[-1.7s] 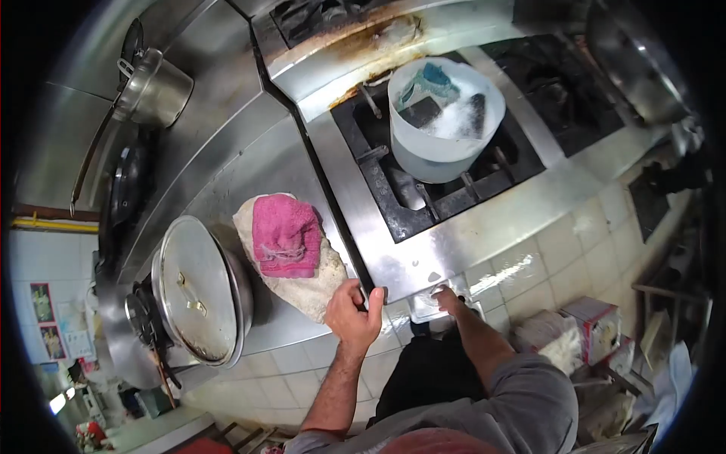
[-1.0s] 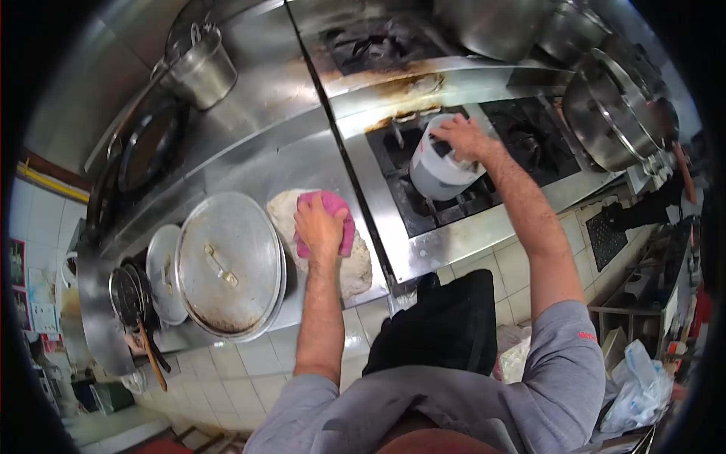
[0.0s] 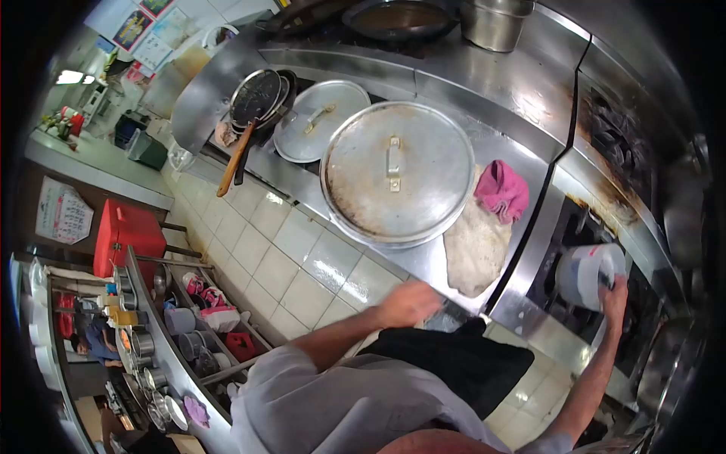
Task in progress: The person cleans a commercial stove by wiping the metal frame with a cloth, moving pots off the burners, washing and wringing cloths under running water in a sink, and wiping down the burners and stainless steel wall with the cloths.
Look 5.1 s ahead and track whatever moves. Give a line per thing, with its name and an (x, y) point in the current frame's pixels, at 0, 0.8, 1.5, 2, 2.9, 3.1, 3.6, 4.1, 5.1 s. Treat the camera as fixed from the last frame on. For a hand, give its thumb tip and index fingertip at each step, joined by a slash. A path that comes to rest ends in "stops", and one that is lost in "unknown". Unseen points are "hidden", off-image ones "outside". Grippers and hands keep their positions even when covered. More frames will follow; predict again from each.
small tan rag: (226, 134) (226, 134) (226, 135) (267, 184) (518, 165) (519, 163) (519, 162) (546, 118) (556, 99)
dark green scouring pad: (607, 280) (623, 300) (612, 297) (632, 260) (582, 121) (582, 96) (582, 96) (582, 97) (604, 91)
left hand: (428, 306)/(430, 297) (211, 153)/(207, 152) (227, 137)/(222, 140) (263, 169)/(271, 153) (527, 171)/(509, 160) (524, 169)/(510, 159) (522, 168)/(510, 159) (552, 127)/(538, 119) (564, 113)/(556, 99)
right hand: (605, 290)/(610, 275) (631, 303)/(630, 293) (622, 298)/(624, 298) (645, 261)/(643, 251) (573, 121)/(572, 122) (583, 98)/(580, 96) (581, 99)/(579, 99) (580, 103)/(579, 104) (602, 90)/(599, 91)

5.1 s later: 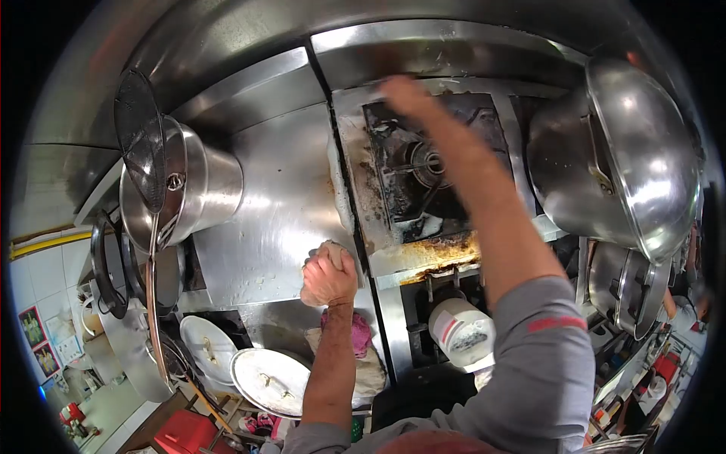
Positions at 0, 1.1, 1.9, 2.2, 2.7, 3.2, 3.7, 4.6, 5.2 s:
dark green scouring pad: (391, 89) (382, 94) (362, 210) (348, 178) (337, 228) (316, 174) (331, 127) (471, 84) (356, 184)
right hand: (386, 95)/(383, 95) (386, 101)/(383, 100) (359, 201)/(359, 198) (350, 187)/(350, 183) (334, 217)/(330, 210) (321, 189)/(319, 184) (334, 141)/(334, 142) (463, 90)/(454, 87) (355, 186)/(354, 183)

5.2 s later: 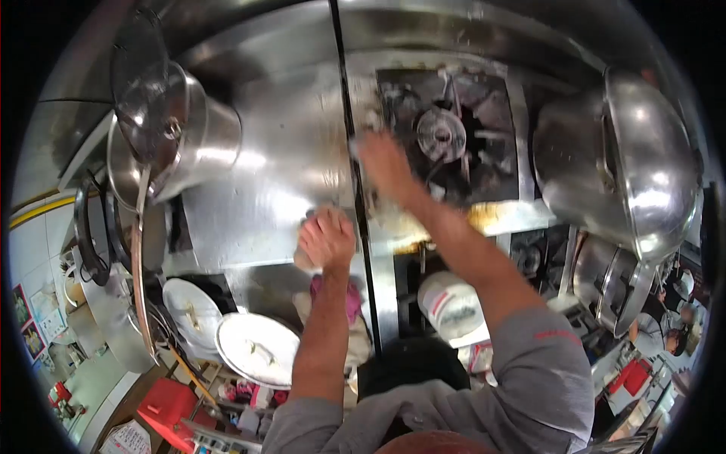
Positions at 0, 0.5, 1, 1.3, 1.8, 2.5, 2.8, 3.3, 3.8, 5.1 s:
dark green scouring pad: (363, 145) (377, 189) (372, 203) (363, 146) (357, 131) (454, 305) (456, 305) outside hidden hidden
right hand: (363, 148)/(361, 144) (380, 200)/(372, 198) (380, 212)/(369, 209) (365, 157)/(358, 153) (358, 142)/(352, 135) (455, 311)/(453, 305) (454, 312)/(450, 302) outside unknown

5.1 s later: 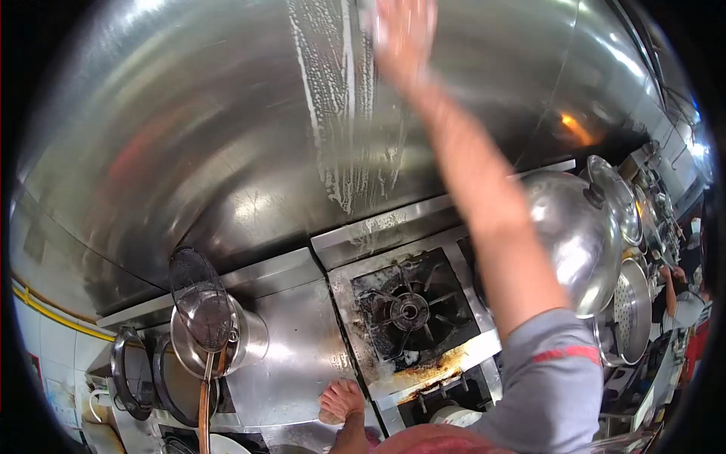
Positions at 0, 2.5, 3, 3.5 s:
dark green scouring pad: (386, 17) hidden (261, 162) (185, 127)

